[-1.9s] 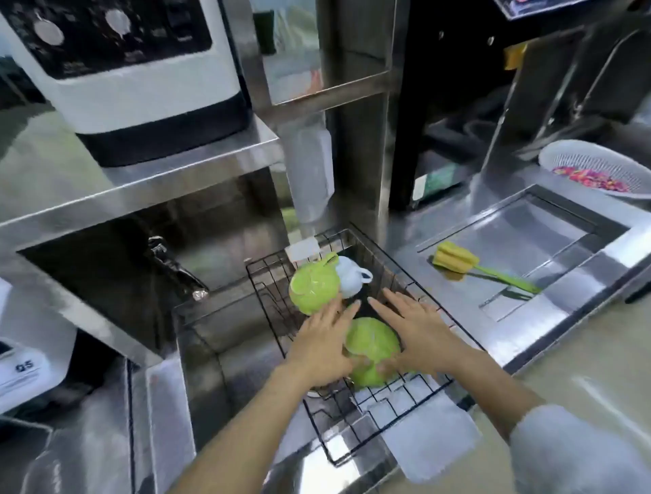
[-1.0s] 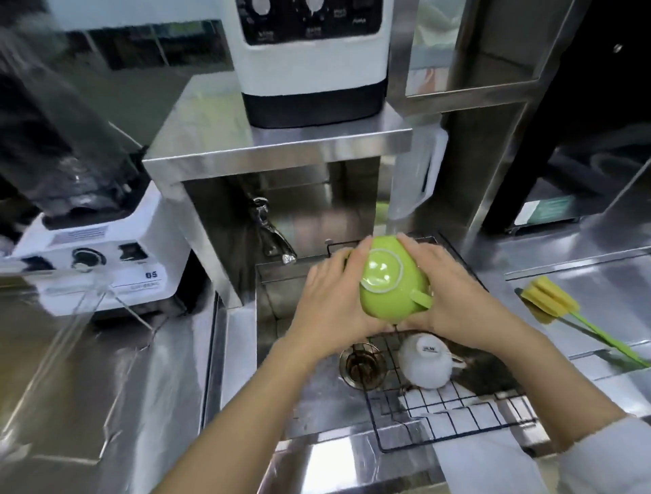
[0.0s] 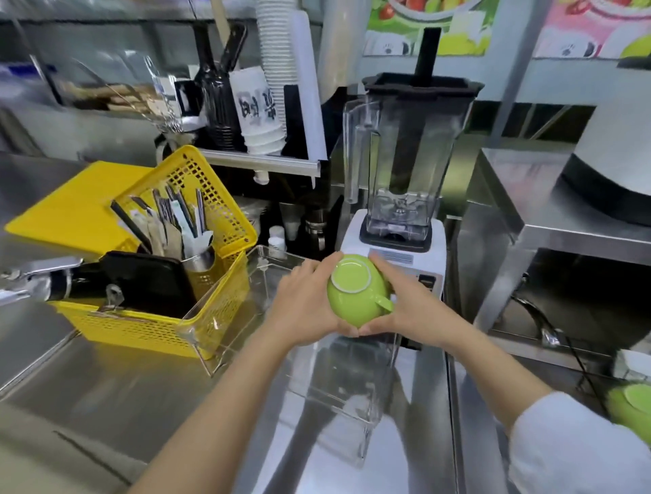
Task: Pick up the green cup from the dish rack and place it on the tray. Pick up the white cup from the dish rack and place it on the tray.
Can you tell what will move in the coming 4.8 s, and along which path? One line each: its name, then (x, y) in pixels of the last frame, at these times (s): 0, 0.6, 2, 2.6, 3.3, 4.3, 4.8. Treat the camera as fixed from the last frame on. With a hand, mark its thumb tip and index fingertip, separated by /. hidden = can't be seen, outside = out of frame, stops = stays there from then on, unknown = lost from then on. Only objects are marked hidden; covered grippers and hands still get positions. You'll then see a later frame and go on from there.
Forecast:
green cup: (358, 290) (353, 304) hidden (348, 307) stops
white cup with gold handle: hidden hidden outside outside (274, 287) (223, 318) (223, 318)
left hand: (361, 332)/(345, 252) (357, 341)/(342, 267) outside outside (278, 318)/(289, 257) (286, 303)/(287, 254) (578, 363)/(569, 320)
right hand: (354, 333)/(363, 250) (350, 333)/(358, 272) outside outside (258, 321)/(260, 258) (264, 317)/(268, 284) (544, 365)/(525, 331)

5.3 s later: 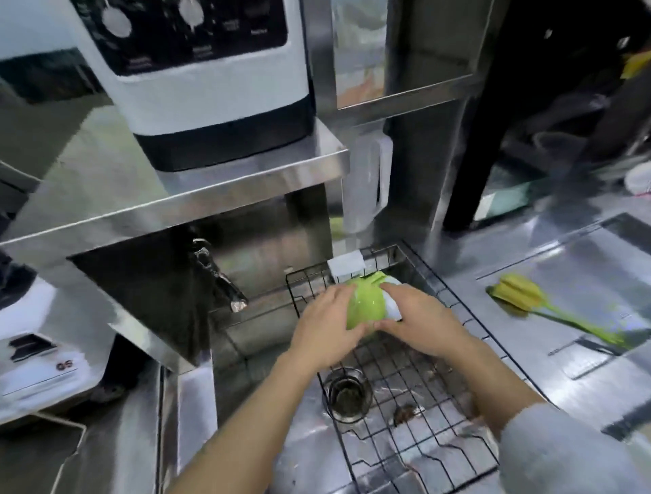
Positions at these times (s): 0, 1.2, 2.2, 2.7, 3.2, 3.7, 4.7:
green cup: (366, 304) (306, 294) outside outside outside stops
left hand: (370, 323)/(355, 282) (311, 341)/(279, 256) outside outside outside (34, 369)/(71, 278) (384, 332)/(375, 274)
right hand: (371, 322)/(376, 281) (318, 351)/(307, 263) outside outside outside (85, 340)/(97, 267) (377, 334)/(392, 278)

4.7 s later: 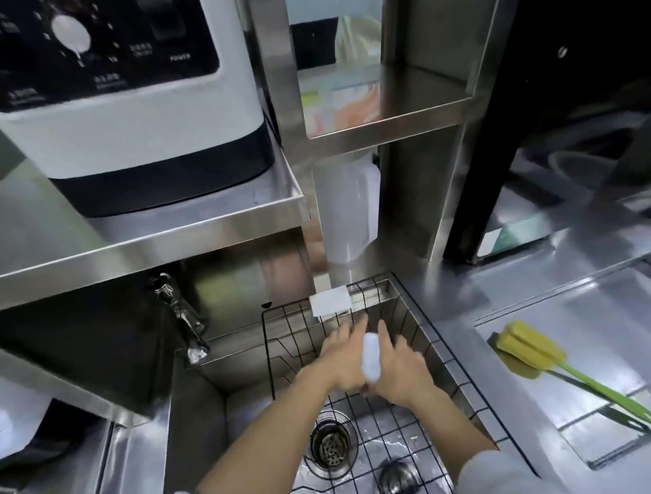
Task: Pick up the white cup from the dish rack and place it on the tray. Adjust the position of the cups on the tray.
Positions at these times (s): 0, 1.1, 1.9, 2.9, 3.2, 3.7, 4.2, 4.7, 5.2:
plain white cup: (371, 356) outside outside outside outside outside stops
left hand: (368, 384)/(363, 313) outside outside outside outside outside outside outside outside
right hand: (360, 386)/(381, 320) outside outside outside outside outside outside outside outside

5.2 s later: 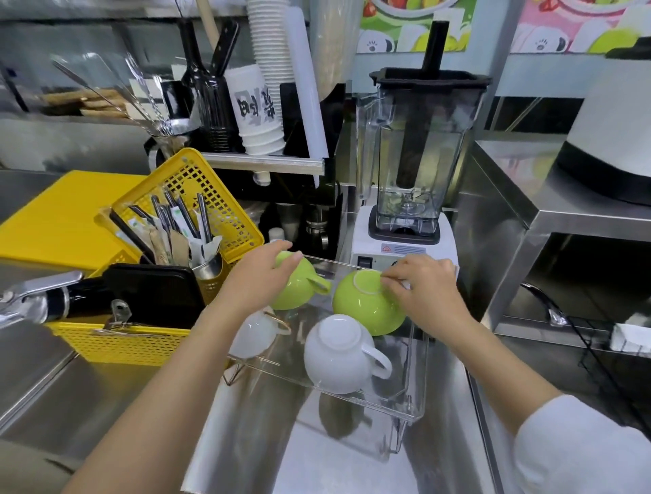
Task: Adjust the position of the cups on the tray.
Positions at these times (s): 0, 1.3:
white cup with gold handle: (252, 332) (239, 323)
green cup: (291, 281) (278, 277)
left hand: (300, 250)/(293, 239) (274, 327)/(248, 293)
right hand: (382, 271)/(377, 273) (283, 326)/(296, 323)

